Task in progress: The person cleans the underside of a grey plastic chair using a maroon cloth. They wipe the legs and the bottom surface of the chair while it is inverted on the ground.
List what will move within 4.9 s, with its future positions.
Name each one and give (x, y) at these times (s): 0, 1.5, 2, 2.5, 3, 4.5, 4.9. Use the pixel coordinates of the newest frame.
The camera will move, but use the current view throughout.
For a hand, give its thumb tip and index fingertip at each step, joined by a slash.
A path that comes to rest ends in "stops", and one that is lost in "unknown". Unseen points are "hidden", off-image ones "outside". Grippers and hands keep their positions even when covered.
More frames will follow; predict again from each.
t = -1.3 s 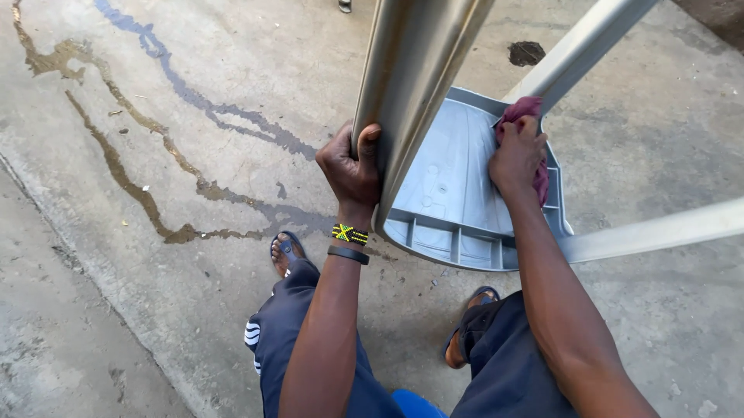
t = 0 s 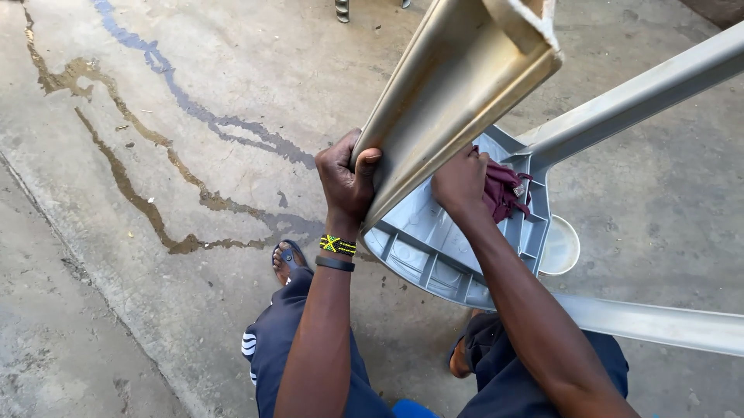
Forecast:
grey plastic chair: (448, 215) (418, 184) (429, 171) (466, 200) (467, 197) (455, 166) (411, 163)
maroon cloth: (500, 189) outside (580, 173) (608, 231) (513, 225) (375, 233) (441, 177)
left hand: (377, 150)/(362, 170) (269, 119)/(296, 123) (243, 119)/(272, 115) (252, 103)/(270, 76) (524, 204)/(491, 200) (303, 186)/(320, 205) (247, 227)/(264, 168)
right hand: (449, 168)/(452, 157) outside (659, 186)/(632, 182) (723, 219)/(635, 222) (543, 199)/(524, 220) (378, 257)/(368, 261) (420, 188)/(425, 169)

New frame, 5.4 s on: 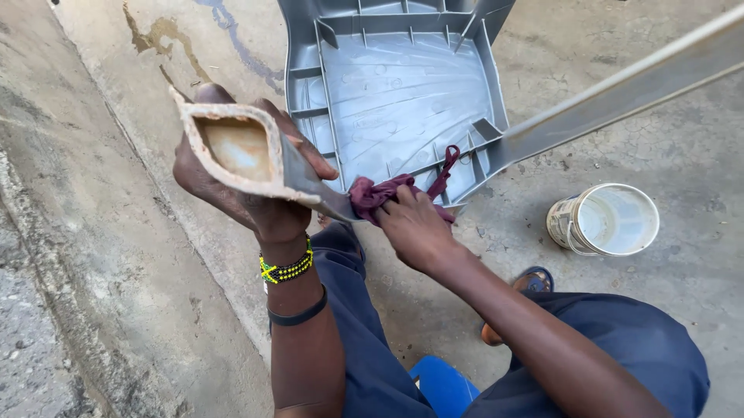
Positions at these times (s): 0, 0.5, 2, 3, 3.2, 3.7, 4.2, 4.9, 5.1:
grey plastic chair: (401, 104) (396, 107) (384, 96) (358, 98) (359, 100) (359, 101) (351, 107) (368, 101) (369, 101)
maroon cloth: (386, 194) (428, 164) (431, 195) (497, 124) (686, 33) (543, 91) (410, 176) (467, 177) (463, 177)
left hand: (259, 155)/(265, 134) (258, 185)/(261, 88) (282, 127)/(308, 105) (274, 151)/(297, 148) (284, 137)/(284, 158) (270, 133)/(287, 146) (247, 129)/(285, 119) (237, 126)/(272, 103) (237, 132)/(267, 97)
right hand: (408, 227)/(385, 221) (466, 176)/(435, 165) (422, 178)/(408, 164) (535, 130)/(534, 95) (675, 70)/outside (551, 143)/(601, 107) (438, 203)/(411, 200) (478, 175)/(479, 161) (475, 173)/(487, 180)

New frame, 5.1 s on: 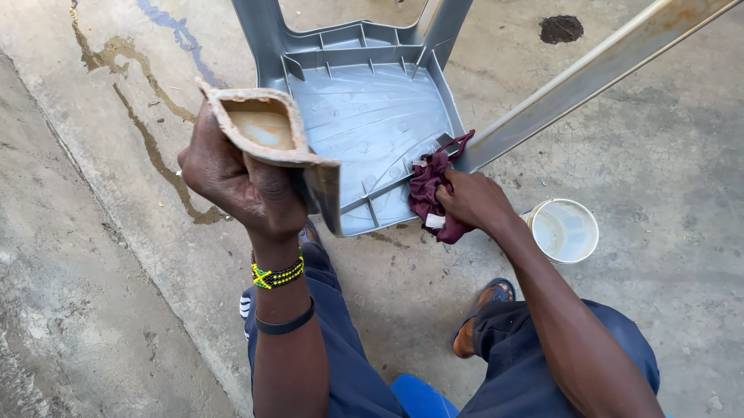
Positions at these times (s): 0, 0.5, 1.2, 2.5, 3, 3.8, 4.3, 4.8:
grey plastic chair: (370, 123) (368, 123) (361, 123) (349, 121) (350, 127) (358, 121) (383, 115) (380, 116)
maroon cloth: (435, 195) (395, 270) (452, 216) (439, 234) (460, 224) (430, 173) (445, 175) (493, 148)
left hand: (256, 147)/(273, 118) (245, 142)/(261, 113) (248, 148)/(268, 119) (251, 136)/(272, 117) (246, 132)/(269, 112) (281, 145)/(297, 141) (353, 162)/(328, 175) (346, 161)/(323, 172)
right hand: (445, 191)/(456, 198) (398, 249)/(380, 243) (451, 192)/(448, 183) (428, 199)/(439, 171) (434, 192)/(436, 161) (443, 174)/(450, 149) (453, 183)/(449, 164) (488, 134)/(485, 129)

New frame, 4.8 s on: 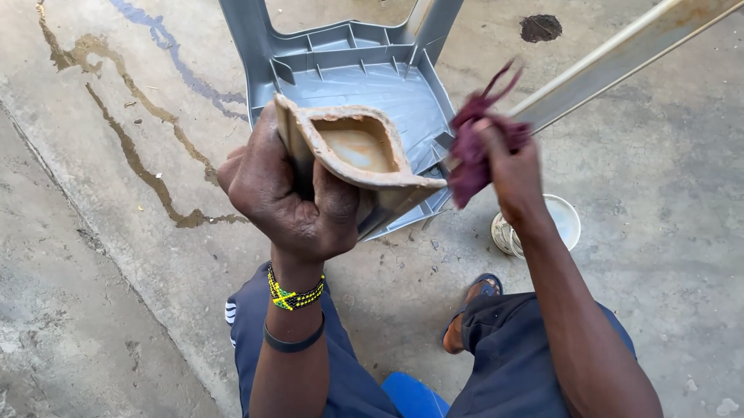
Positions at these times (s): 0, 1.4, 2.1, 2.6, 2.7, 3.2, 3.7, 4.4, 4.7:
grey plastic chair: (366, 114) (368, 117) (366, 112) (356, 114) (352, 112) (340, 112) (352, 119) (328, 108) (333, 109)
maroon cloth: (479, 145) (467, 150) (464, 142) (452, 196) (453, 196) (445, 192) (450, 163) (431, 148) (459, 151)
left hand: (332, 160)/(309, 173) (319, 178)/(298, 195) (309, 179)/(303, 182) (299, 159)/(278, 186) (299, 155)/(275, 185) (300, 153)/(276, 182) (285, 147)/(284, 167) (288, 147)/(284, 161) (322, 153)/(310, 163)
right hand: (474, 132)/(470, 127) (474, 144)/(476, 119) (489, 151)/(469, 126) (441, 184)/(449, 175) (440, 184)/(443, 175) (438, 180)/(444, 177) (447, 184)/(437, 186) (431, 180)/(431, 166) (423, 175)/(438, 164)

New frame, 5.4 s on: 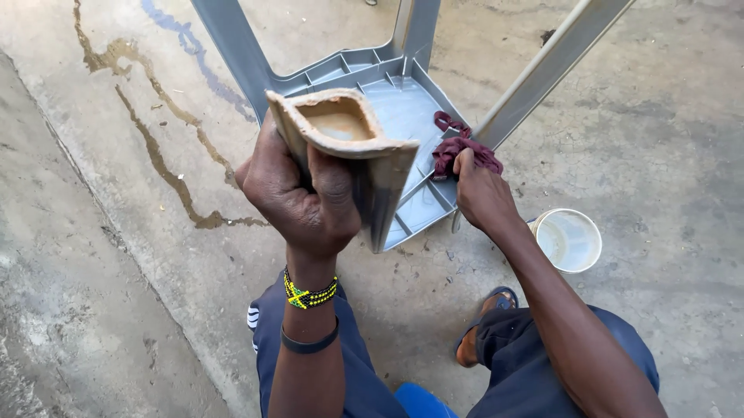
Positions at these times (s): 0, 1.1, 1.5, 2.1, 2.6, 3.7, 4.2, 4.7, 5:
maroon cloth: (463, 154) (458, 158) (459, 154) (467, 163) (470, 161) (470, 206) (464, 214) (577, 139) (470, 175)
left hand: (320, 143)/(329, 137) (316, 139)/(322, 130) (342, 167)/(330, 172) (345, 136)/(340, 121) (330, 134)/(323, 106) (333, 131)/(335, 115) (333, 136)/(332, 112) (334, 131)/(335, 117) (325, 136)/(328, 127)
right hand: (467, 180)/(460, 176) (467, 184)/(454, 178) (458, 192)/(454, 199) (478, 174)/(472, 164) (474, 182)/(452, 177) (471, 181)/(454, 167) (474, 178)/(460, 176) (699, 118)/(695, 73) (454, 202)/(452, 171)

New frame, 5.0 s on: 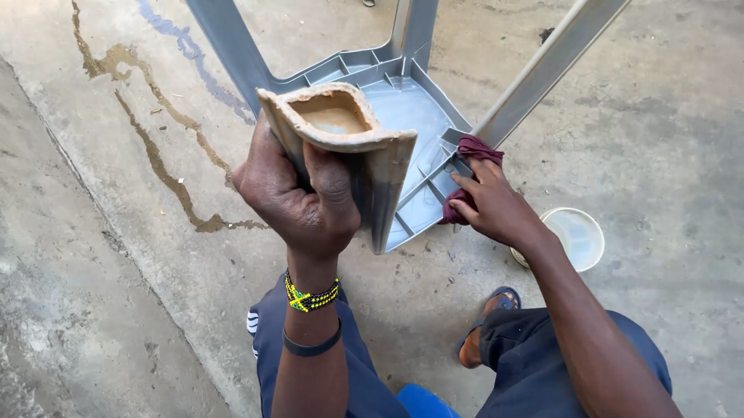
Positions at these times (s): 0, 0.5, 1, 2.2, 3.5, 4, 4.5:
grey plastic chair: (389, 134) (381, 140) (365, 138) (380, 137) stops
maroon cloth: (471, 174) (551, 38) (457, 185) (493, 161) (396, 208) stops
left hand: (319, 139)/(323, 130) (264, 142)/(285, 128) (253, 150)/(273, 159) (292, 151)/(302, 160) (290, 143)/(302, 156) (279, 170)/(287, 172) (294, 182)/(291, 189)
right hand: (456, 202)/(453, 171) (650, 51)/(637, 42) (498, 178)/(487, 143) (522, 158)/(497, 149) (433, 194)/(430, 208) (417, 209)/(426, 225) (425, 191)/(427, 200)

